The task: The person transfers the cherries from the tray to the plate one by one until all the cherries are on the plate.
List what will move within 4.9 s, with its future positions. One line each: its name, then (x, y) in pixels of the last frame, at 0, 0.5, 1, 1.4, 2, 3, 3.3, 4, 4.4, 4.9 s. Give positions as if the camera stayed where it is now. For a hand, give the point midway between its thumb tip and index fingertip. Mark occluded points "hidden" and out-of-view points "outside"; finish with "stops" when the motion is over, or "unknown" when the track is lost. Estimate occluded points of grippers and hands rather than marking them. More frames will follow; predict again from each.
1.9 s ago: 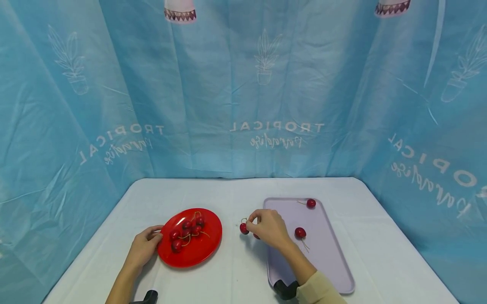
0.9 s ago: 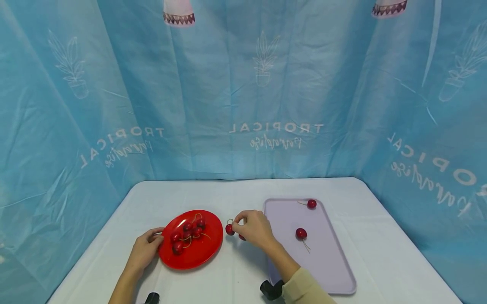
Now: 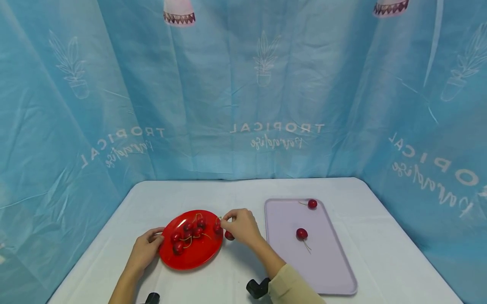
pair of red cherries: (223, 231) (218, 231) (214, 232) (211, 233) stops
right hand: (224, 223) (218, 222) (216, 223) (218, 224) (227, 223) (249, 227) (254, 228) (268, 233) (277, 235) (294, 234)

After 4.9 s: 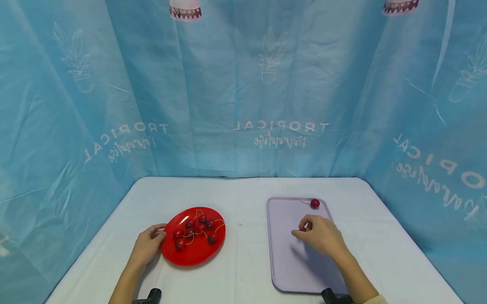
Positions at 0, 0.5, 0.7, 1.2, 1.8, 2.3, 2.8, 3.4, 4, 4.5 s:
red cherry: (303, 230) (303, 230) (303, 230) (303, 230) (300, 233) (299, 224) (288, 220) (268, 222) (255, 223) (244, 227)
right hand: (298, 233) (305, 236) (307, 240) (312, 251) (316, 247) (312, 236) (300, 231) (280, 233) (268, 233) (256, 236)

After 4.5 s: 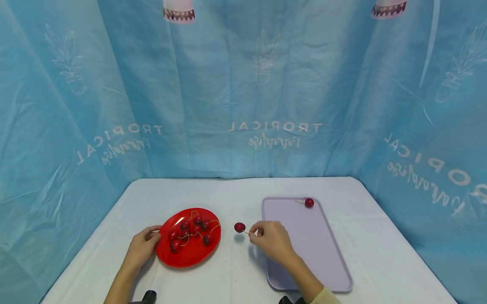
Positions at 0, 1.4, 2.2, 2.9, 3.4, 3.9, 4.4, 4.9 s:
red cherry: (240, 227) (201, 246) (199, 249) stops
right hand: (252, 236) (216, 251) (221, 249) (233, 241) (240, 239) (252, 234) (264, 226) (272, 219)

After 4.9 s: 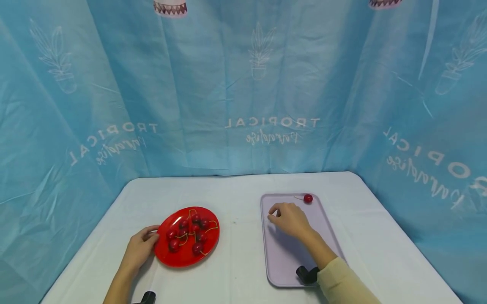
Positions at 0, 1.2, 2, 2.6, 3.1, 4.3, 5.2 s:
right hand: (270, 216) (281, 209) (289, 201) (294, 199) (297, 198) stops

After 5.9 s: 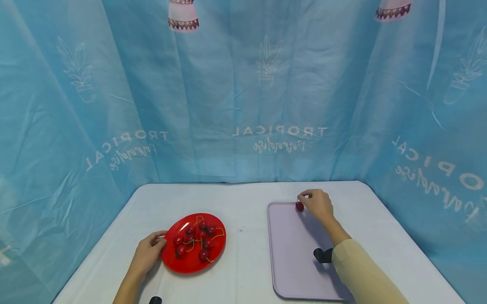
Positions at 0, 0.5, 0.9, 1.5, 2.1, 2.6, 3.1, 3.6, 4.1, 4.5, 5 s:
red cherry: (300, 206) (293, 206) (287, 206) (282, 205) (272, 206) (264, 209) (251, 215) (239, 221) (229, 228) (224, 234) (216, 240)
right hand: (301, 197) (297, 196) (292, 195) (286, 194) (275, 195) (266, 198) (252, 205) (240, 211) (230, 218) (223, 223) (213, 227)

